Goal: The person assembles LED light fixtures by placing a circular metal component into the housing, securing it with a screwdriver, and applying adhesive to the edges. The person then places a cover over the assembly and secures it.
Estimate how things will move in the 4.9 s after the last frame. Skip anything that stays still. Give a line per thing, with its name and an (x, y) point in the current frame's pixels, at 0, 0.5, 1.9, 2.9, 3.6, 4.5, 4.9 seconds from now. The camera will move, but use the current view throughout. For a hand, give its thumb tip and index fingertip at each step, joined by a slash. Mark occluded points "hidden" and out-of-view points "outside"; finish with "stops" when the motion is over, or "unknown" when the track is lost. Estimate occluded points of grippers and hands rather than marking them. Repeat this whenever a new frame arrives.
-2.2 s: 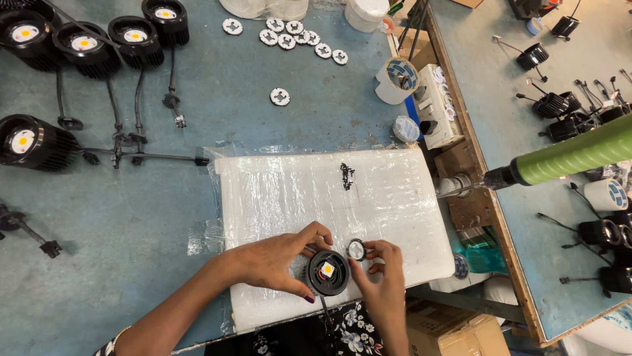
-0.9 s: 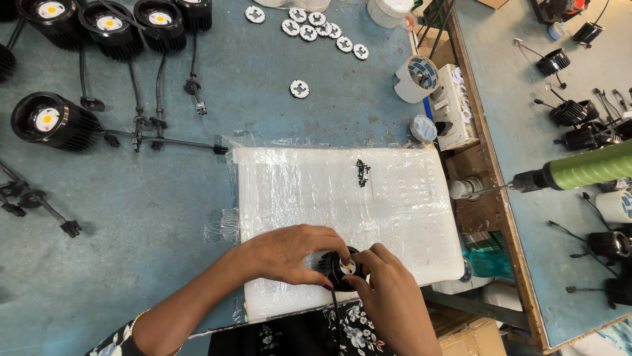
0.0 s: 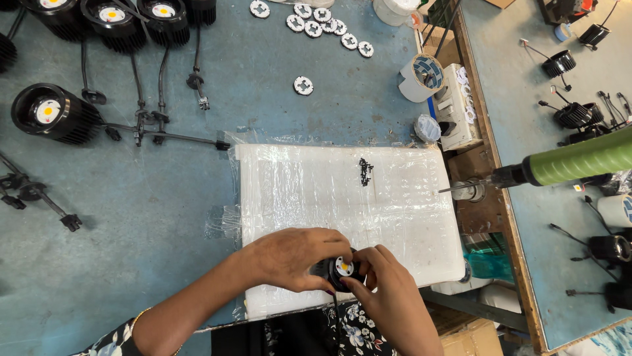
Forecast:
left hand: (334, 300)/(346, 262) (332, 299)/(345, 253) (331, 294)/(333, 266) (340, 293)/(343, 262) (339, 298)/(345, 270) (334, 301)/(334, 268) (340, 301)/(343, 269)
right hand: (344, 283)/(352, 259) (345, 282)/(353, 261) (349, 280)/(357, 272) (355, 277)/(366, 262) (345, 280)/(359, 265) (342, 282)/(356, 273) (343, 282)/(362, 276)

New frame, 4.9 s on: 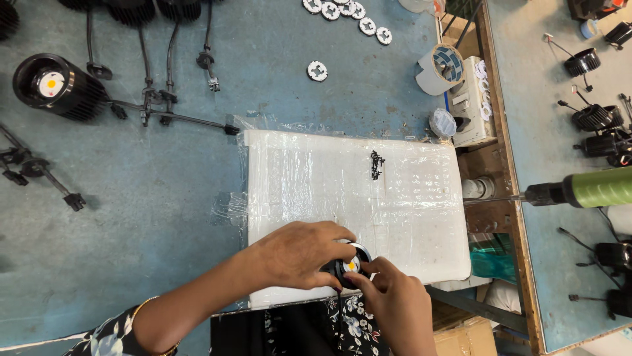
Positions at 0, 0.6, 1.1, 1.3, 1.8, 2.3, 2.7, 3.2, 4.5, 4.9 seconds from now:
left hand: (341, 293)/(346, 261) (336, 286)/(342, 260) (338, 285)/(340, 255) (338, 285)/(338, 256) (342, 265)/(352, 244) (337, 283)/(362, 240) (342, 285)/(364, 240) (341, 285)/(365, 239) (341, 294)/(367, 241) (345, 293)/(368, 242)
right hand: (345, 274)/(363, 269) (350, 272)/(359, 256) (353, 283)/(354, 267) (355, 283)/(353, 259) (358, 274)/(360, 252) (355, 268)/(360, 248) (364, 277)/(365, 259) (361, 275)/(363, 251) (355, 276)/(356, 255) (356, 275)/(360, 250)

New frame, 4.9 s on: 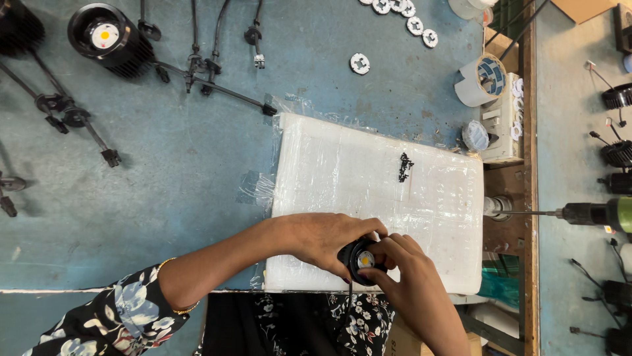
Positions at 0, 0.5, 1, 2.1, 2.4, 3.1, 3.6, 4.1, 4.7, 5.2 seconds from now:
black cylindrical LED housing with cable: (361, 261) (364, 258) (364, 258) (364, 260) (363, 256) (365, 257) (362, 255) (362, 257) (361, 253) (357, 243)
round white LED holder ring: (366, 260) (369, 258) (368, 257) (365, 258) (367, 252) (366, 255) (362, 254) (365, 254) (364, 252) (358, 243)
left hand: (349, 289)/(378, 242) (349, 282)/(374, 232) (353, 283)/(377, 230) (353, 288)/(382, 237) (350, 281)/(367, 250) (344, 269)/(353, 248) (344, 277)/(353, 249) (346, 276)/(364, 250) (345, 273)/(359, 247) (340, 268)/(345, 239)
right hand: (362, 273)/(369, 249) (366, 270)/(370, 247) (369, 274)/(369, 246) (365, 275)/(361, 251) (376, 287)/(368, 255) (363, 286)/(364, 268) (360, 284)/(361, 267) (361, 282)/(364, 269) (360, 280)/(362, 267) (356, 274)/(358, 259)

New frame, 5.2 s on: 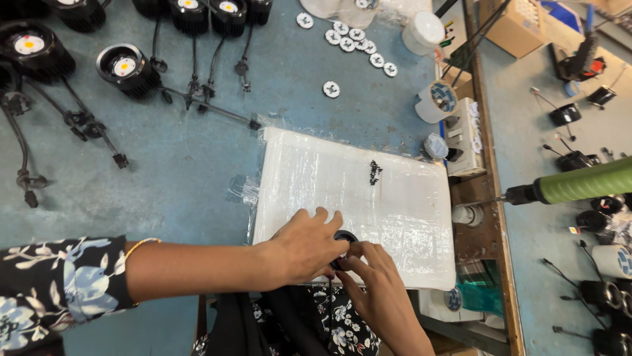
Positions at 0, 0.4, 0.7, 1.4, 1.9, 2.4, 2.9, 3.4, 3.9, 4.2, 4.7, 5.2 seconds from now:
black cylindrical LED housing with cable: (342, 249) (337, 246) (334, 251) (336, 264) (336, 261) (337, 256) (336, 258) (334, 257) (332, 258) (337, 264) stops
round white LED holder ring: (343, 249) (339, 246) (336, 250) (338, 264) (339, 263) (339, 257) (337, 258) (336, 257) (335, 256) (333, 257) (330, 259) (331, 266)
left hand: (327, 275)/(331, 247) (317, 263)/(336, 240) (311, 266)/(333, 247) (312, 278)/(330, 258) (319, 276)/(326, 260) (318, 272)/(327, 252) (322, 282)/(332, 253) (328, 288)/(328, 253) (329, 254)/(343, 248) (329, 262)/(337, 256) (314, 256)/(327, 245) (318, 264)/(331, 256)
right hand: (342, 278)/(343, 264) (334, 271)/(338, 259) (332, 275)/(338, 262) (330, 291)/(338, 262) (333, 289)/(338, 263) (333, 284)/(340, 259) (335, 285)/(342, 264) (328, 281)/(337, 252) (324, 278)/(338, 265) (324, 277)/(358, 250) (305, 270)/(342, 240) (320, 283)/(328, 247)

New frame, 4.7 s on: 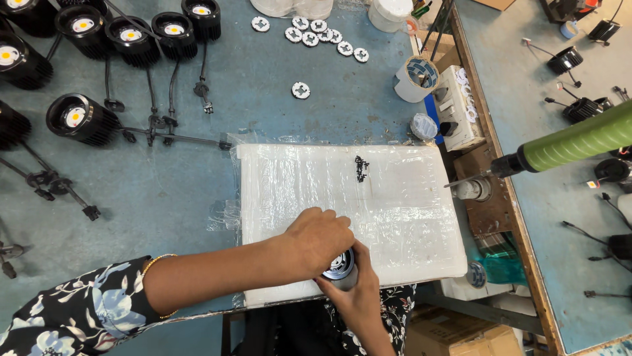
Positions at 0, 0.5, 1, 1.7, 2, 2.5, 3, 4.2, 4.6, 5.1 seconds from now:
black cylindrical LED housing with cable: (341, 268) (346, 269) (336, 276) (335, 299) (337, 297) (337, 304) (343, 310) (346, 315) (346, 316) (344, 309)
round white LED holder ring: (337, 262) (339, 269) (327, 272) (330, 289) (334, 288) (331, 292) (336, 297) (340, 303) (339, 303) (337, 296)
left hand: (321, 263)/(332, 249) (326, 270)/(337, 259) (323, 282)/(331, 262) (324, 307)/(335, 279) (330, 304)/(338, 285) (328, 307)/(339, 279) (330, 313)/(336, 288) (326, 314)/(340, 298) (330, 312)/(344, 294) (334, 307)/(339, 293)
right hand: (314, 278)/(346, 240) (331, 288)/(334, 250) (330, 304)/(325, 260) (340, 326)/(343, 299) (344, 322)/(344, 296) (336, 329)/(361, 279) (338, 325)/(366, 293) (340, 327)/(365, 294) (342, 325)/(366, 292) (340, 324)/(360, 296)

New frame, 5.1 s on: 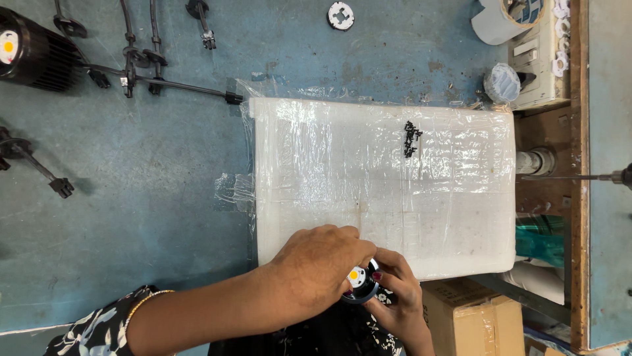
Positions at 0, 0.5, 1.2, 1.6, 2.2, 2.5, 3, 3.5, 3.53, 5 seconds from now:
black cylindrical LED housing with cable: (359, 281) (365, 273) (353, 257) (350, 248) (354, 236) (352, 244) (344, 249) (342, 256) (343, 257) (335, 296)
round white LED holder ring: (355, 276) (361, 269) (353, 258) (351, 250) (348, 250) (346, 250) (344, 250) (342, 257) (343, 258) (337, 291)
left hand: (351, 287)/(358, 271) (359, 282)/(365, 260) (346, 299)/(353, 261) (344, 287)/(348, 253) (353, 260)/(347, 242) (351, 260)/(336, 251) (327, 282)/(338, 258) (320, 295)/(339, 260) (322, 296)/(339, 260) (338, 313)/(329, 294)
right hand: (353, 293)/(378, 273) (362, 293)/(378, 276) (353, 284)/(362, 265) (346, 270)/(378, 233) (360, 260)/(346, 266) (357, 273)/(340, 269) (337, 283)/(365, 231) (332, 279)/(363, 243) (332, 280)/(364, 244) (327, 319)/(361, 288)

